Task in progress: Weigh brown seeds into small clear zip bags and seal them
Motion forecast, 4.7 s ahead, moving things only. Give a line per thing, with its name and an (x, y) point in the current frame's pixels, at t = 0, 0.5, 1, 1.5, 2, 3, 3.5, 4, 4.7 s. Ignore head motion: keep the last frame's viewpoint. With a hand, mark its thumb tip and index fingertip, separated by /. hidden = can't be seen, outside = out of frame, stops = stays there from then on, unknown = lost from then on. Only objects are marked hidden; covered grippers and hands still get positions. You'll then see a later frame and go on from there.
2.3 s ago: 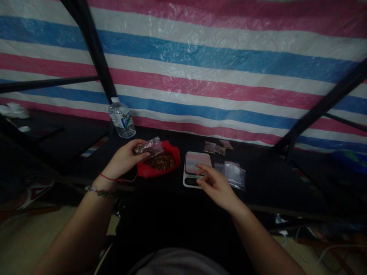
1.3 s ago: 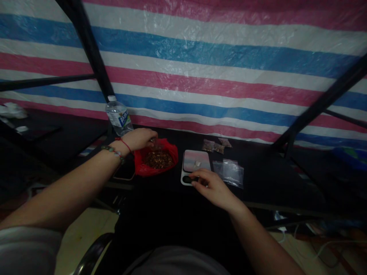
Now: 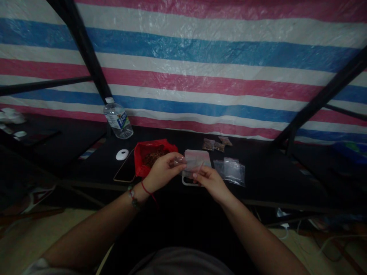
small clear zip bag: (188, 164) (192, 177) (230, 166) (228, 170) (228, 169) (231, 170) (235, 171) stops
small clear zip bag: (208, 144) (208, 144) (208, 144) (208, 144) (208, 144) (201, 147) (196, 164) (191, 181) (192, 182)
left hand: (186, 167)/(184, 161) (185, 170)/(184, 174) (191, 180)/(188, 186) (191, 182)/(189, 186) (191, 182)/(188, 186) (181, 169)/(183, 162) (188, 164)/(185, 169) (197, 184)/(191, 188) (189, 186)/(186, 190)
right hand: (192, 175)/(190, 173) (199, 170)/(201, 176) (238, 158)/(235, 158) (219, 165)/(224, 157) (219, 166)/(220, 157) (212, 149)/(212, 150) (206, 165)/(205, 163) (189, 191)/(196, 195) (200, 183)/(199, 187)

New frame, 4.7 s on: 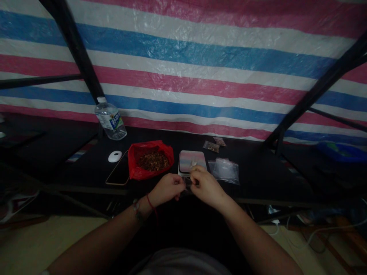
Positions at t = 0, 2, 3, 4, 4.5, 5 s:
small clear zip bag: (188, 183) hidden (147, 148) (193, 170) (191, 169) (190, 167)
right hand: (196, 184)/(195, 187) (194, 182)/(187, 180) (193, 184)/(186, 182) (200, 166)/(201, 169) (200, 165)/(200, 167) (202, 163)/(203, 167)

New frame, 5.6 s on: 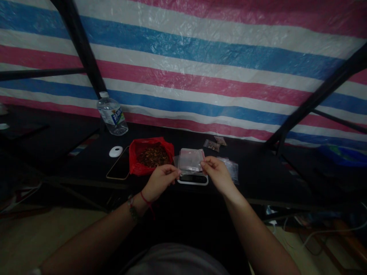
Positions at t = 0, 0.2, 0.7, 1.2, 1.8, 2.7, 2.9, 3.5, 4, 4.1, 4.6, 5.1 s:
small clear zip bag: (189, 163) (216, 155) (225, 167) (222, 168) (227, 168) stops
small clear zip bag: (212, 145) (212, 145) (212, 145) (212, 145) (215, 144) (185, 181) (184, 186) (187, 189) (184, 184) (183, 185) (179, 181) (150, 139)
left hand: (182, 171)/(179, 176) (180, 170)/(177, 175) (182, 172)/(179, 177) (182, 173)/(179, 178) (178, 170)/(176, 175) (184, 178)/(179, 188) (188, 181)/(182, 190) (186, 188)/(182, 194) (186, 186)/(182, 195) (187, 188)/(183, 197) (179, 190)/(180, 179) (151, 146)/(148, 138)
right hand: (200, 163)/(201, 166) (225, 152)/(223, 153) (230, 157)/(231, 153) (217, 158)/(222, 151) (215, 143)/(217, 144) (198, 163)/(200, 167) (182, 192)/(193, 194) (193, 185)/(197, 194) (191, 186)/(185, 191) (189, 188)/(183, 191) (192, 189)/(185, 176) (203, 171)/(197, 170)

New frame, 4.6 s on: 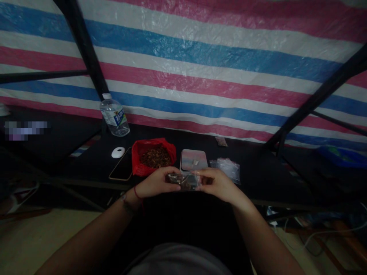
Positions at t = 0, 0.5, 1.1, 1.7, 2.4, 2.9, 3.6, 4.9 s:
small clear zip bag: (185, 181) (153, 140) (148, 144) (147, 149) (153, 140) (191, 163) (228, 163) (225, 168)
left hand: (182, 190)/(183, 179) (154, 147)/(151, 139) (148, 143)/(148, 141) (149, 148)/(150, 149) (152, 138)/(152, 139) (183, 161)/(178, 161) (187, 179)/(185, 181) (184, 175)/(182, 180)
right hand: (195, 189)/(188, 176) (206, 171)/(199, 170) (207, 174)/(199, 173) (207, 174)/(199, 174) (207, 174)/(199, 173) (192, 175)/(189, 170) (238, 156)/(236, 154) unknown

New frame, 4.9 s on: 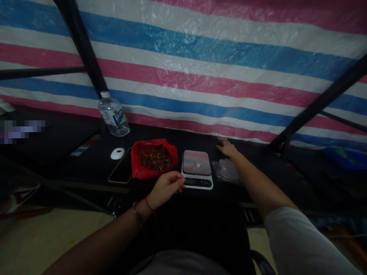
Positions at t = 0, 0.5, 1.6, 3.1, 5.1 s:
small clear zip bag: hidden (219, 141) (191, 187) (189, 199) hidden
left hand: (187, 180)/(184, 184) (184, 176)/(183, 177) (185, 185)/(178, 195) (193, 196)/(187, 203) (168, 212)/(170, 216)

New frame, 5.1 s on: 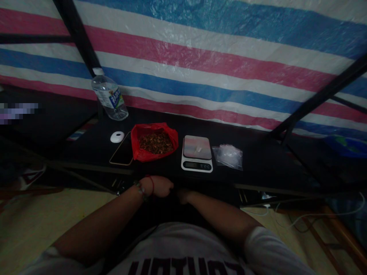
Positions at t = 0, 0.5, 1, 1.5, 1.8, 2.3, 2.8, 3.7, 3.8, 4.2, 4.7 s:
small clear zip bag: hidden (188, 204) (191, 167) (192, 164) (155, 129) (153, 130) (148, 127) (190, 160) (188, 162) (193, 166) (196, 168)
left hand: (169, 192)/(170, 195) (183, 201)/(193, 184) (183, 165)/(185, 164) (186, 167)/(185, 156) (153, 133)/(149, 125) (152, 129)/(154, 123) (148, 122)/(150, 123) (187, 154)/(183, 159) (182, 153)/(180, 158) (185, 163)/(183, 163) (188, 168)/(182, 169)
right hand: (179, 205)/(176, 203) (190, 193)/(183, 196) (200, 164)/(195, 164) (201, 171)/(194, 158) (208, 164)/(203, 153) (207, 170)/(198, 161) (204, 171)/(196, 164) (197, 166)/(198, 172) (198, 165)/(199, 172) (200, 161)/(201, 168) (204, 154)/(202, 161)

